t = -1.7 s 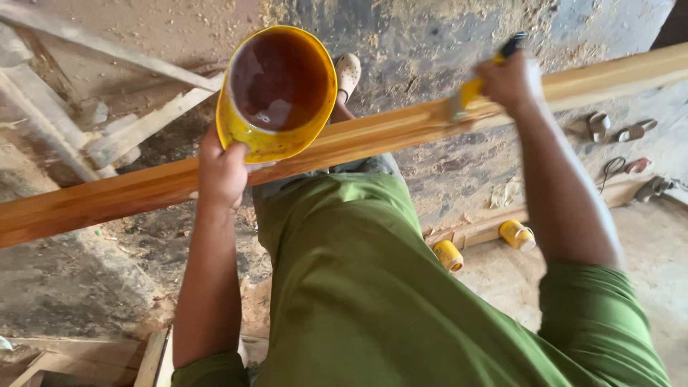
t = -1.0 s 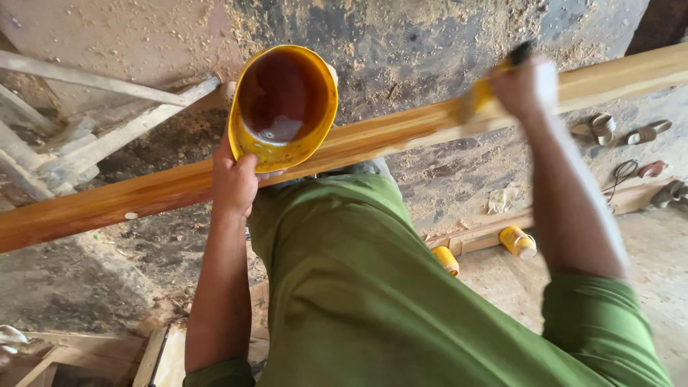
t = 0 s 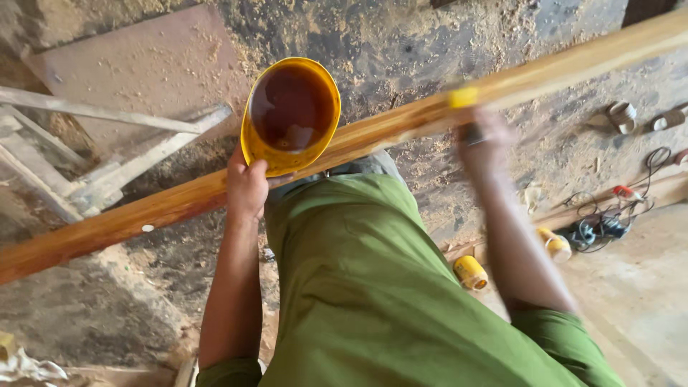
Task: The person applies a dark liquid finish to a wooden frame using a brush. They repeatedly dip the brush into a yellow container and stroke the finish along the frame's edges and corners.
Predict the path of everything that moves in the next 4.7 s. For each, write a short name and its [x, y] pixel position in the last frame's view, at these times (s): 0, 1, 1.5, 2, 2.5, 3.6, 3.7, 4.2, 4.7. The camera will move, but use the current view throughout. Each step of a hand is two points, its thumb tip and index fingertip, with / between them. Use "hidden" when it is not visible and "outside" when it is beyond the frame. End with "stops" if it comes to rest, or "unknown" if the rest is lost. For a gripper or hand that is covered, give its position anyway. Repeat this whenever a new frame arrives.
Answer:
yellow plastic container: [290, 116] [253, 157] [271, 171] [315, 170] [373, 138] [367, 140] [370, 134] [424, 126] [492, 108]
yellow paintbrush with black handle tip: [466, 110] [421, 146] [337, 245] [358, 205] [474, 184] [547, 116] [625, 100] [509, 115] [600, 92]
left hand: [262, 162]/[262, 134] [224, 198]/[228, 166] [233, 202]/[231, 162] [267, 194]/[251, 148] [328, 178]/[330, 135] [345, 186]/[342, 156] [345, 182]/[343, 151] [389, 160]/[398, 127] [466, 152]/[470, 127]
right hand: [469, 113]/[470, 109] [435, 144]/[428, 146] [348, 252]/[356, 250] [352, 199]/[363, 199] [499, 184]/[494, 186] [560, 111]/[549, 120] [619, 97]/[608, 101] [524, 118]/[526, 116] [610, 98]/[614, 88]

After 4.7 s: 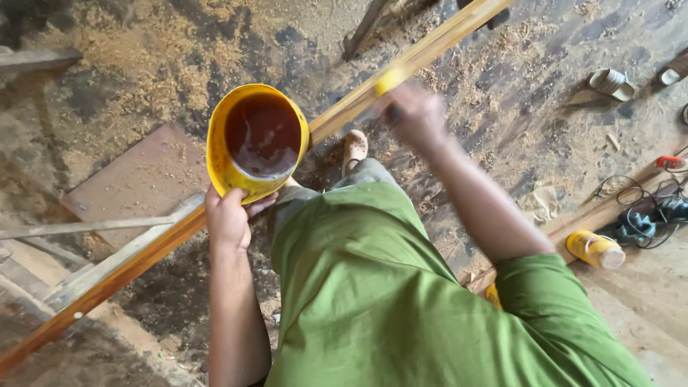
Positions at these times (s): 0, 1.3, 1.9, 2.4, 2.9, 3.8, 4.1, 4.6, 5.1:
yellow plastic container: [257, 142] [289, 130] [233, 121] [221, 110] [225, 102] [202, 114] [161, 153] [147, 150] [139, 161]
yellow paintbrush with black handle tip: [389, 92] [477, 3] [264, 86] [257, 88] [323, 50] [324, 91] [251, 127] [386, 29] [252, 131]
left hand: [243, 186]/[245, 164] [281, 175]/[277, 155] [215, 163]/[184, 139] [210, 155]/[174, 128] [211, 149]/[186, 128] [197, 169]/[178, 141] [158, 202]/[143, 182] [142, 197]/[133, 174] [135, 207]/[122, 184]
right hand: [402, 94]/[399, 85] [479, 3]/[488, 7] [264, 80]/[269, 74] [254, 81]/[260, 80] [327, 24]/[335, 21] [323, 86]/[334, 81] [243, 112]/[258, 114] [374, 12]/[384, 10] [247, 117]/[255, 115]

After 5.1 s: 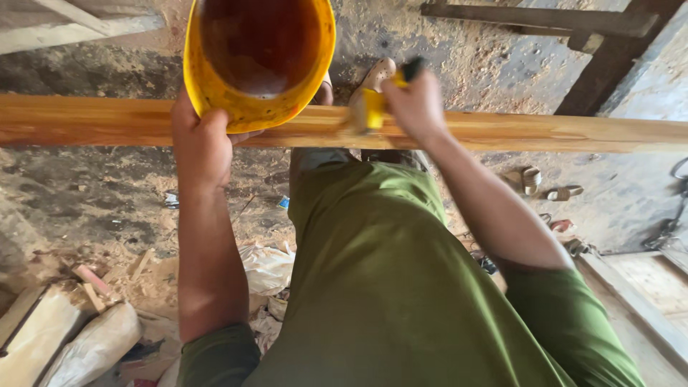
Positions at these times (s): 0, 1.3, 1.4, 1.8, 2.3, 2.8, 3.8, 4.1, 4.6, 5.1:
yellow plastic container: [259, 54] [446, 55] [451, 56] [491, 45] [514, 49] [523, 57] [466, 78] [447, 74] [433, 80] [354, 92]
yellow paintbrush with black handle tip: [381, 99] [536, 97] [505, 92] [620, 120] [554, 117] outside [528, 140] [499, 132] [527, 98] [523, 118]
left hand: [223, 112]/[214, 64] [404, 106]/[413, 71] [413, 106]/[420, 73] [454, 96]/[463, 62] [477, 99]/[485, 72] [490, 107]/[496, 78] [419, 121]/[433, 78] [400, 119]/[410, 78] [384, 128]/[398, 97] [323, 145]/[326, 113]
right hand: [390, 84]/[394, 86] [540, 94]/[545, 98] [512, 93]/[514, 98] [620, 110]/[623, 97] [576, 110]/[569, 120] outside [537, 136]/[539, 132] [520, 121]/[521, 121] [536, 85]/[540, 89] [528, 122]/[528, 116]

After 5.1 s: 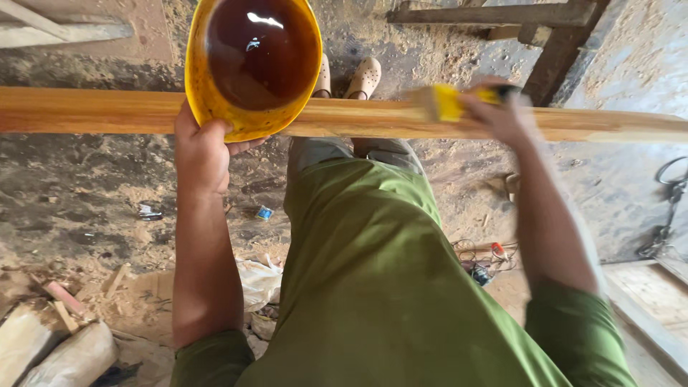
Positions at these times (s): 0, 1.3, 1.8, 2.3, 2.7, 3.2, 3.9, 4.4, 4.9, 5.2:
yellow plastic container: [254, 62] [509, 77] [558, 94] [588, 102] [594, 105] [601, 111] [561, 111] [544, 123] [548, 127] [557, 122]
yellow paintbrush with black handle tip: [460, 102] [581, 102] outside [644, 148] [664, 146] outside outside [606, 179] [623, 158] [638, 158]
left hand: [224, 119]/[226, 85] [475, 121]/[482, 99] [522, 126]/[535, 101] [555, 130]/[568, 114] [564, 132]/[574, 116] [569, 135]/[581, 113] [526, 139]/[539, 118] [500, 146]/[524, 119] [502, 137]/[506, 92] [507, 132]/[513, 84]
right hand: [464, 105]/[466, 100] [601, 97]/[596, 110] outside [661, 157]/[653, 160] [665, 152]/[660, 156] outside outside [605, 183]/[607, 184] [620, 153]/[633, 153] [644, 153]/[647, 152]

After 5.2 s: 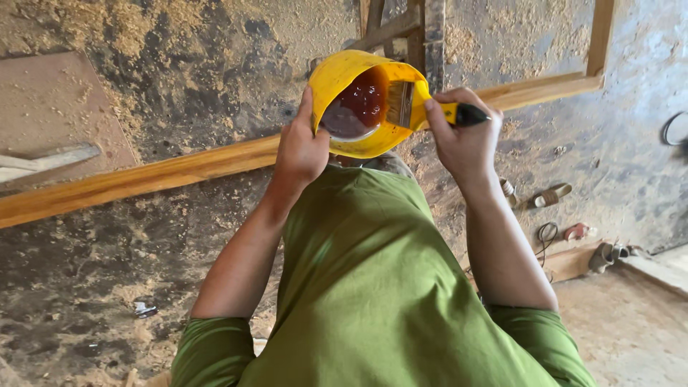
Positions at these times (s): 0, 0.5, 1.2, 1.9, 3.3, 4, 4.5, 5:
yellow plastic container: [365, 104] [412, 66] [447, 38] [426, 53] [400, 62] [383, 79] [359, 90] [299, 111]
yellow paintbrush with black handle tip: [430, 110] [484, 65] [580, 51] [556, 32] [572, 50] [529, 64] [456, 75] [521, 51]
left hand: [322, 127]/[305, 84] [377, 80]/[357, 40] [408, 75]/[401, 31] [396, 91]/[382, 48] [374, 107]/[357, 68] [364, 122]/[354, 90] [352, 138]/[342, 117] [300, 163]/[298, 144]
right hand: [430, 103]/[435, 101] [485, 60]/[486, 63] [586, 31]/[591, 36] [545, 31]/[563, 30] [564, 36]/[574, 35] [526, 46]/[539, 37] [455, 66]/[462, 67] [513, 35]/[523, 38]

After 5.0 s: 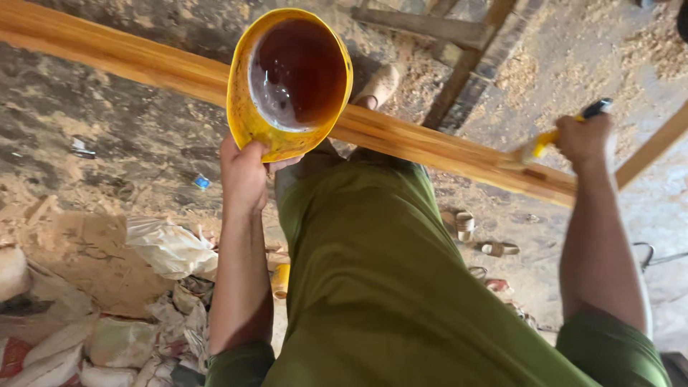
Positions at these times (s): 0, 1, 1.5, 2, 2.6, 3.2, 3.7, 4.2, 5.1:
yellow plastic container: [289, 85] [49, 76] [69, 157] [44, 138] outside outside outside outside outside
yellow paintbrush with black handle tip: [552, 138] [467, 101] [152, 17] [211, 23] [219, 85] outside [194, 7] outside outside
left hand: [262, 141]/[271, 119] [40, 147]/[49, 115] [82, 208]/[84, 183] [60, 192]/[63, 173] outside outside outside outside outside
right hand: [556, 117]/[562, 126] [451, 75]/[466, 74] outside [200, 14]/[215, 15] [219, 75]/[230, 75] outside outside outside outside

